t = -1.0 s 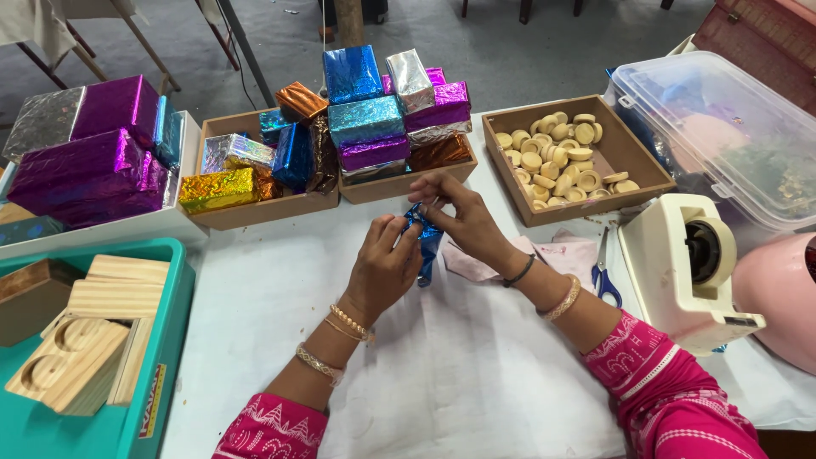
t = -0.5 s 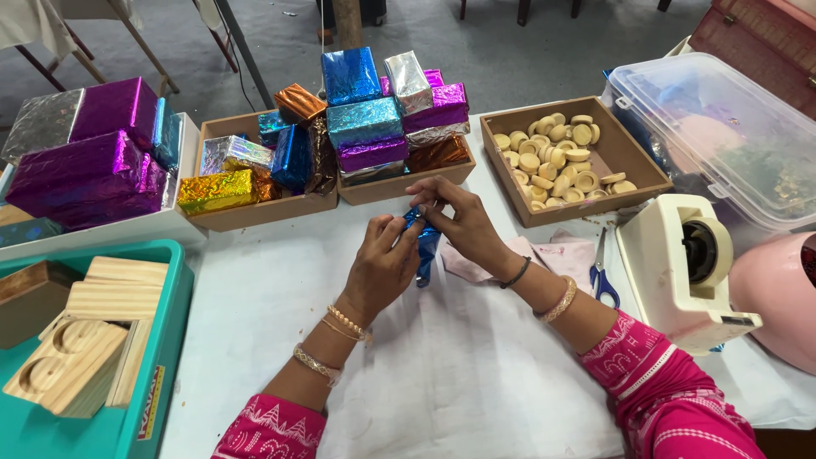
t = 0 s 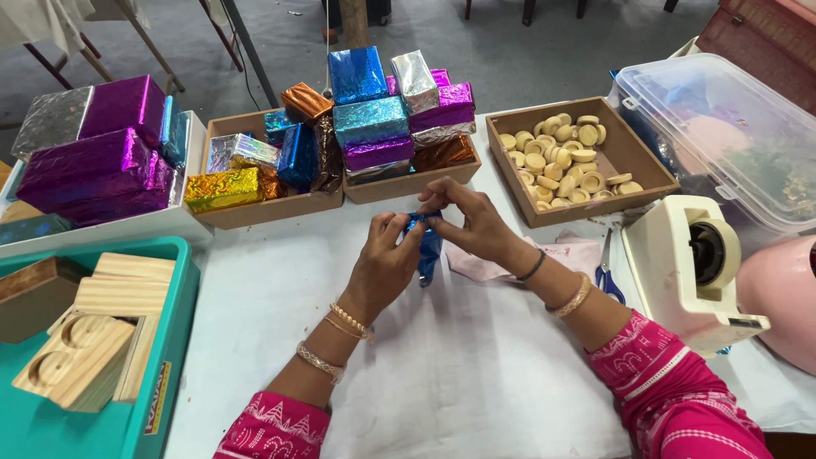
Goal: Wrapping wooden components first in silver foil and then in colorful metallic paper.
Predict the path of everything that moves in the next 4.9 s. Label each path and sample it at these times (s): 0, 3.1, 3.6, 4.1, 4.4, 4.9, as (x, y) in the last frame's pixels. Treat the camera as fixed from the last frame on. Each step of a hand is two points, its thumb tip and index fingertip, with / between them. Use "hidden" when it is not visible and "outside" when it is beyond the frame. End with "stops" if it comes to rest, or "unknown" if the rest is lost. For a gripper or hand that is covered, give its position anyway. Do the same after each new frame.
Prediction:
block wrapped in blue metallic paper: (427, 245) (426, 238) (426, 239) (382, 224) (388, 229) (385, 219)
left hand: (414, 243)/(422, 220) (411, 235)/(421, 214) (413, 238)/(420, 214) (356, 213)/(351, 199) (360, 214)/(357, 206) (350, 214)/(347, 209)

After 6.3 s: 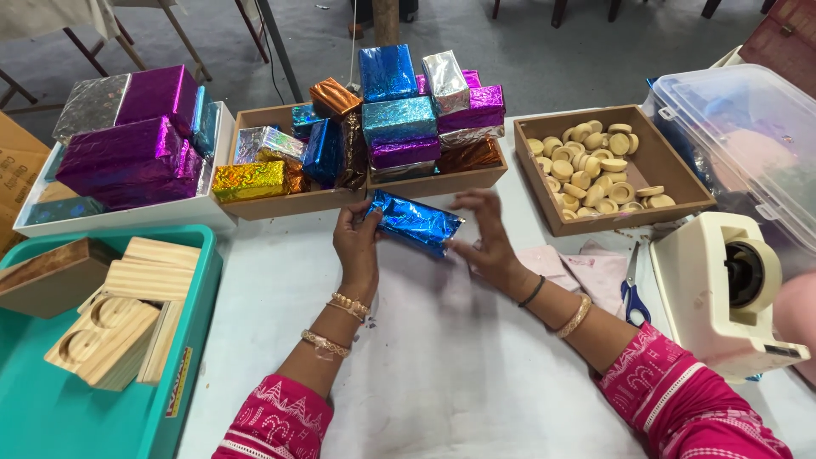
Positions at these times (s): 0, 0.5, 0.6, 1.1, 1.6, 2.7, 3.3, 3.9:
block wrapped in blue metallic paper: (416, 223) (413, 225) (412, 225) (411, 235) (433, 248) (438, 248) stops
left hand: (377, 210)/(372, 202) (381, 212)/(380, 207) (381, 212)/(381, 208) (390, 215)/(386, 202) (426, 232)/(426, 211) (439, 244)/(425, 219) (440, 246)/(437, 224) (436, 243)/(423, 218)
right hand: (453, 236)/(460, 212) (441, 260)/(428, 252) (443, 260)/(430, 255) (433, 281)/(433, 272) (444, 233)/(443, 198) (452, 227)/(440, 206) (455, 216)/(458, 204) (449, 221)/(455, 206)

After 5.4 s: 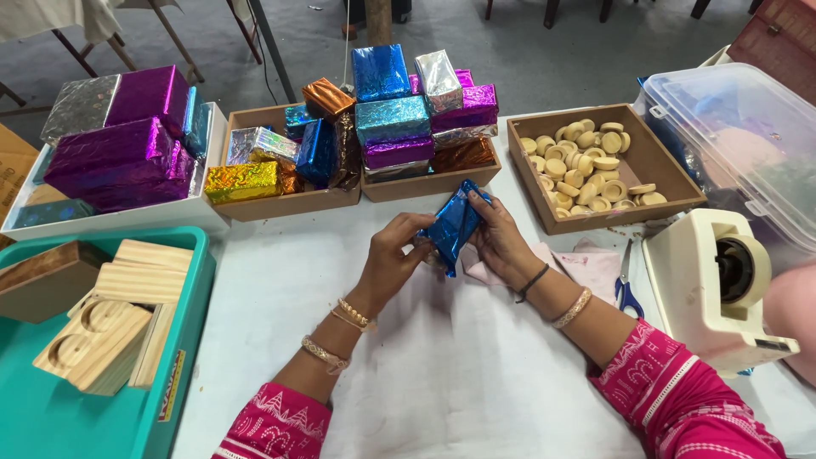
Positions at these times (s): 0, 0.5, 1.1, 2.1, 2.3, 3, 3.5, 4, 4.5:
block wrapped in blue metallic paper: (454, 226) (449, 227) (440, 227) (420, 243) (424, 243) (419, 255) (425, 254) stops
left hand: (432, 247)/(437, 219) (420, 249)/(424, 227) (428, 247)/(415, 213) (400, 251)/(404, 230) (401, 254)/(405, 232) (403, 257)/(408, 243) (414, 248)/(418, 231) (414, 249)/(422, 244) (415, 249)/(424, 241)
right hand: (474, 194)/(468, 192) (469, 197)/(466, 192) (459, 207)/(471, 177) (462, 221)/(457, 215) (466, 212)/(459, 210) (440, 241)/(435, 233) (440, 238)/(430, 231) (445, 234)/(436, 225) (438, 231)/(435, 229)

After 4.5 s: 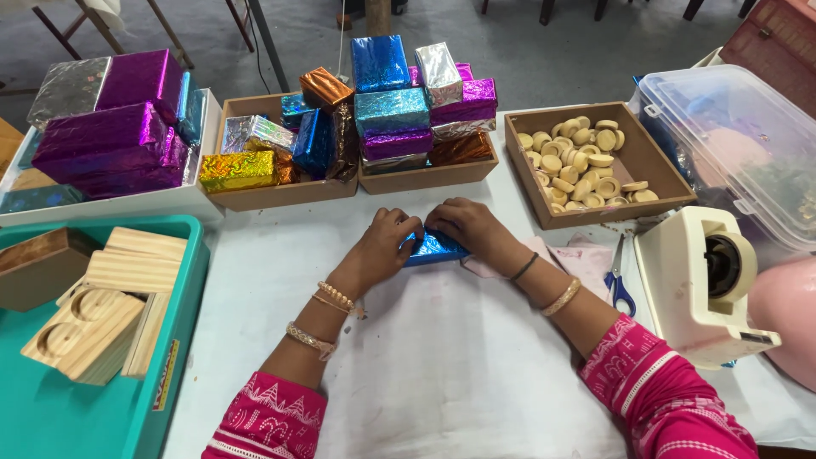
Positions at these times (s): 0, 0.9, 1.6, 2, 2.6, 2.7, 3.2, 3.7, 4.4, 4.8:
block wrapped in blue metallic paper: (427, 247) (428, 244) (432, 242) (428, 245) (423, 254) (423, 257) (425, 259) (419, 254) (414, 262) (420, 260)
left hand: (411, 245)/(420, 237) (420, 231)/(415, 224) (418, 230)/(415, 225) (419, 231)/(415, 225) (411, 243)/(415, 240) (414, 255)/(418, 242) (409, 265)/(420, 243) (398, 268)/(419, 242) (403, 325)/(415, 315) (414, 270)/(412, 237)
right hand: (434, 227)/(431, 225) (442, 202)/(443, 201) (473, 208)/(464, 199) (441, 238)/(436, 219) (456, 280)/(455, 276) (459, 293)/(456, 288) (445, 265)/(431, 247) (453, 264)/(429, 236) (452, 273)/(430, 246) (453, 271)/(432, 243)

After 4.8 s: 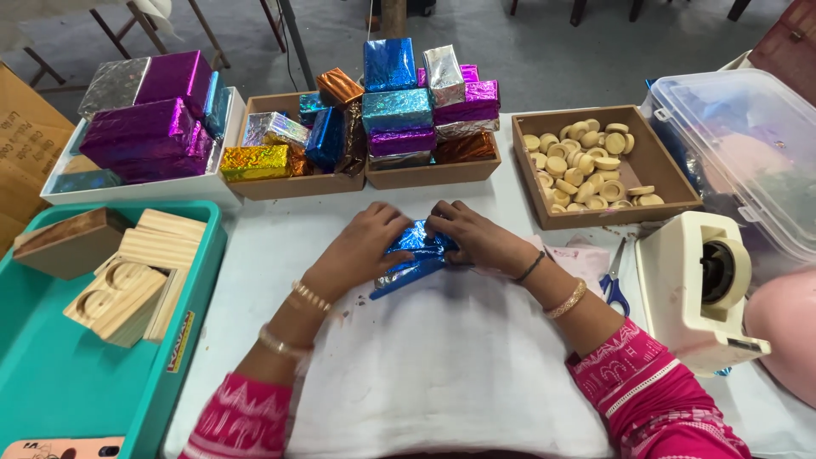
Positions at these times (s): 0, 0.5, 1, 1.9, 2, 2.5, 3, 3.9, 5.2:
block wrapped in blue metallic paper: (416, 251) (423, 245) (426, 245) (418, 238) (417, 242) (426, 239) (421, 239) (419, 236) (427, 236)
pale pink cloth: (561, 260) (561, 260) (528, 253) (557, 252) stops
left hand: (409, 261)/(409, 229) (415, 257)/(424, 219) (404, 254)/(422, 219) (412, 260)/(419, 223) (412, 255)/(416, 230) (402, 258)/(414, 237) (398, 262)/(401, 229) (417, 250)/(427, 241) (423, 239)/(422, 225)
right hand: (447, 264)/(428, 235) (453, 256)/(432, 213) (522, 232)/(510, 218) (444, 261)/(439, 247) (442, 254)/(440, 240) (447, 238)/(456, 228) (444, 236)/(458, 227) (447, 237)/(453, 224) (457, 222)/(459, 216)

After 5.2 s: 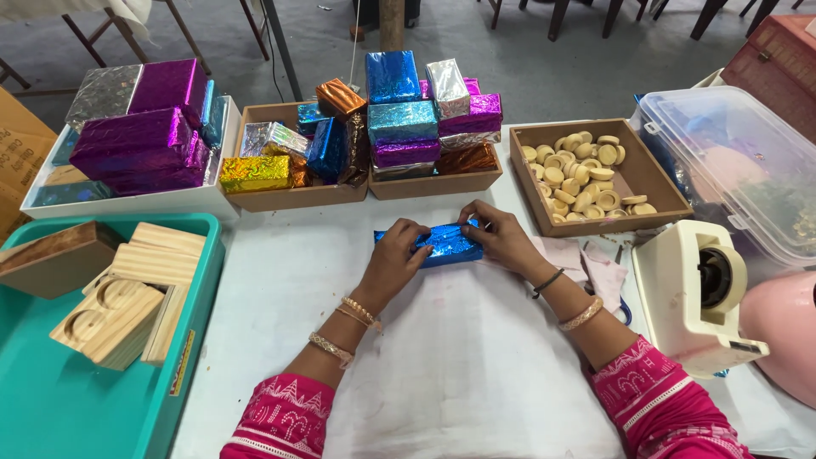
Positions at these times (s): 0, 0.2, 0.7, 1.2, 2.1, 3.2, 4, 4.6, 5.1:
strip of clear tape: hidden hidden hidden hidden (752, 326) (746, 332) (741, 350) (744, 351) (531, 263)
right hand: (464, 231)/(464, 224) (463, 231)/(458, 228) (476, 230)/(469, 225) (548, 276)/(547, 267) (766, 323)/(750, 322) (748, 340)/(767, 337) (750, 356)/(750, 363) (739, 355)/(741, 363) (533, 275)/(538, 268)

